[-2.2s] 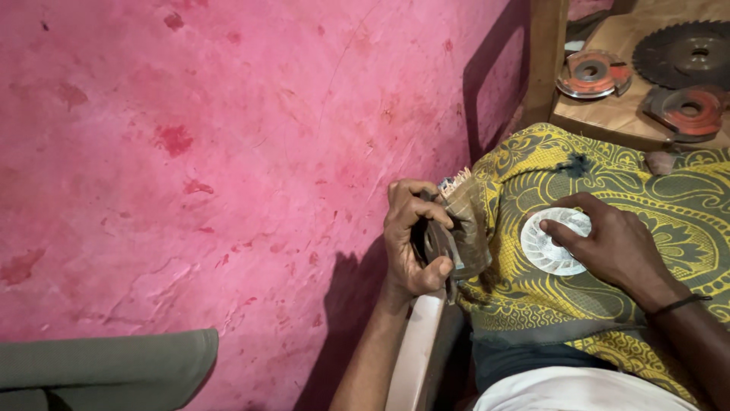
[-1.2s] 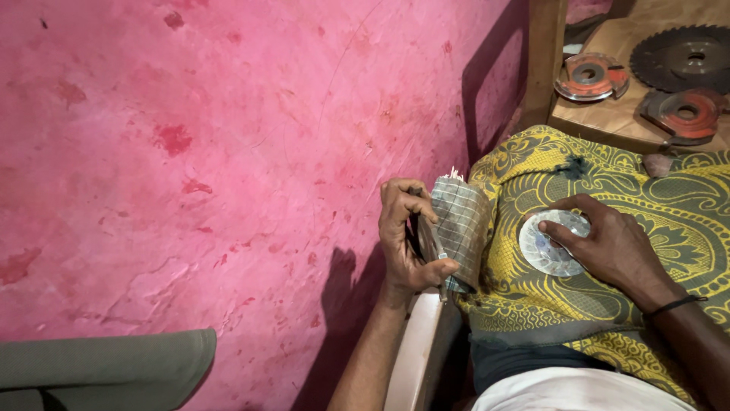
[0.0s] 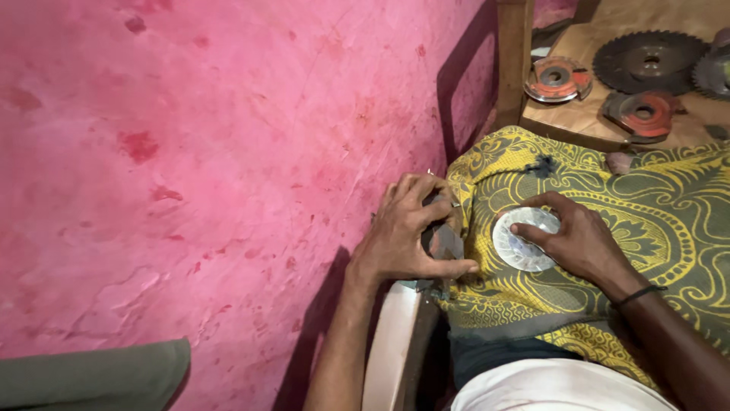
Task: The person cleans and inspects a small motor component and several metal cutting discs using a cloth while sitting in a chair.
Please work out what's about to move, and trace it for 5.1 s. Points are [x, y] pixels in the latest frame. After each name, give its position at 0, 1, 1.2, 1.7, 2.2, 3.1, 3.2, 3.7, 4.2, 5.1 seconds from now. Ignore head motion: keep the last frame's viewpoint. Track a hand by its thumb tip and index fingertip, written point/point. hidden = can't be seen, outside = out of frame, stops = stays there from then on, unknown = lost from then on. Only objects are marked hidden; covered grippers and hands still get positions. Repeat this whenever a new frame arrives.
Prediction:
round silver sharpening disc: [527, 239] [551, 192] [541, 190] [507, 205] [497, 210] [498, 209] [487, 208] [491, 208] [491, 213] [494, 207]
gray metal cutter head with pointed teeth: [441, 234] [431, 218] [439, 217] [440, 216] [435, 214] [439, 214] [438, 211] [438, 212] [440, 214] [445, 209]
left hand: [472, 271]/[450, 225] [458, 246]/[442, 181] [452, 254]/[443, 173] [453, 252]/[446, 180] [441, 247]/[446, 183] [444, 239]/[455, 185] [446, 238]/[455, 184] [445, 235]/[454, 185] [444, 235]/[454, 186] [448, 240]/[443, 175]
right hand: [517, 232]/[536, 212] [562, 180]/[568, 163] [546, 185]/[560, 159] [500, 210]/[493, 199] [489, 215]/[485, 203] [494, 211]/[493, 204] [486, 210]/[488, 203] [486, 211]/[486, 201] [485, 212]/[481, 194] [486, 207]/[485, 187]

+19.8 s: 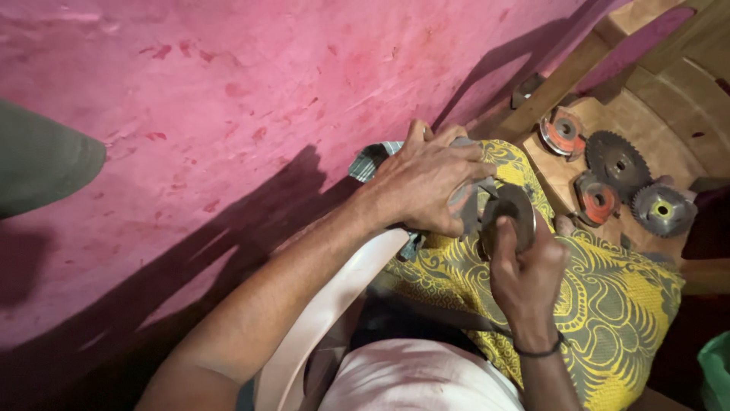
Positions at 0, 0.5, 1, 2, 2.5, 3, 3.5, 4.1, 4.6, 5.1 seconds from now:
round silver sharpening disc: [508, 219] [510, 222] [505, 215] [504, 217] [506, 225] [506, 221] [505, 219] [504, 220] [508, 217] [495, 236]
stained blue plaid cloth: [370, 161] [370, 161] [370, 161] [370, 161] [370, 161] [370, 161] [370, 161] [370, 161] [370, 161] [498, 181]
left hand: [446, 228]/[489, 168] [446, 229]/[487, 170] [444, 228]/[487, 170] [444, 230]/[481, 173] [446, 230]/[489, 170] [447, 228]/[487, 171] [445, 230]/[486, 173] [442, 229]/[484, 174] [448, 228]/[487, 178] [467, 225]/[510, 155]
right hand: [504, 218]/[513, 200] [506, 219]/[513, 198] [505, 214]/[511, 203] [504, 217]/[510, 200] [504, 221]/[510, 203] [504, 221]/[509, 208] [503, 221]/[505, 212] [503, 222]/[504, 211] [505, 216]/[509, 208] [494, 233]/[489, 227]

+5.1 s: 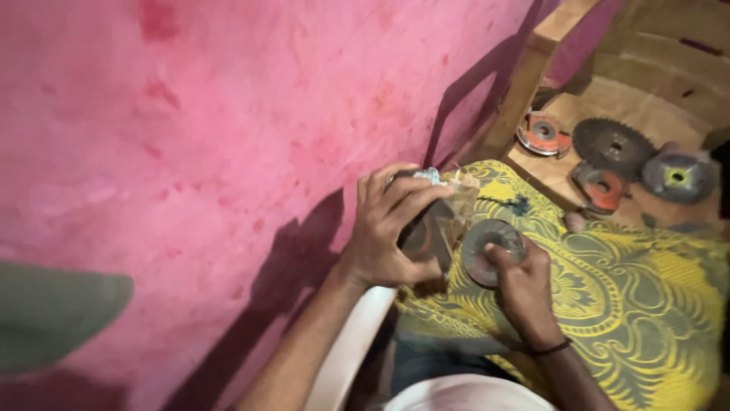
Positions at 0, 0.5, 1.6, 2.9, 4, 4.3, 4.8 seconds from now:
round silver sharpening disc: [493, 251] [493, 261] [484, 260] [361, 203] [520, 197] [518, 214] [487, 234]
gray metal cutter head with pointed teeth: [425, 232] [422, 249] [409, 256] [334, 195] [420, 239] [426, 247] [423, 237]
stained blue plaid cloth: [455, 210] [458, 241] [439, 239] [420, 272] stops
left hand: [439, 258]/[446, 191] [446, 272]/[436, 226] [439, 267]/[418, 227] [376, 195]/[315, 118] [417, 261]/[446, 192] [421, 267]/[454, 202] [427, 270]/[447, 199]
right hand: [490, 249]/[485, 244] [489, 256]/[485, 253] [481, 258]/[478, 253] [358, 199]/[355, 192] [523, 191]/[525, 182] [521, 210]/[518, 198] [486, 234]/[493, 228]

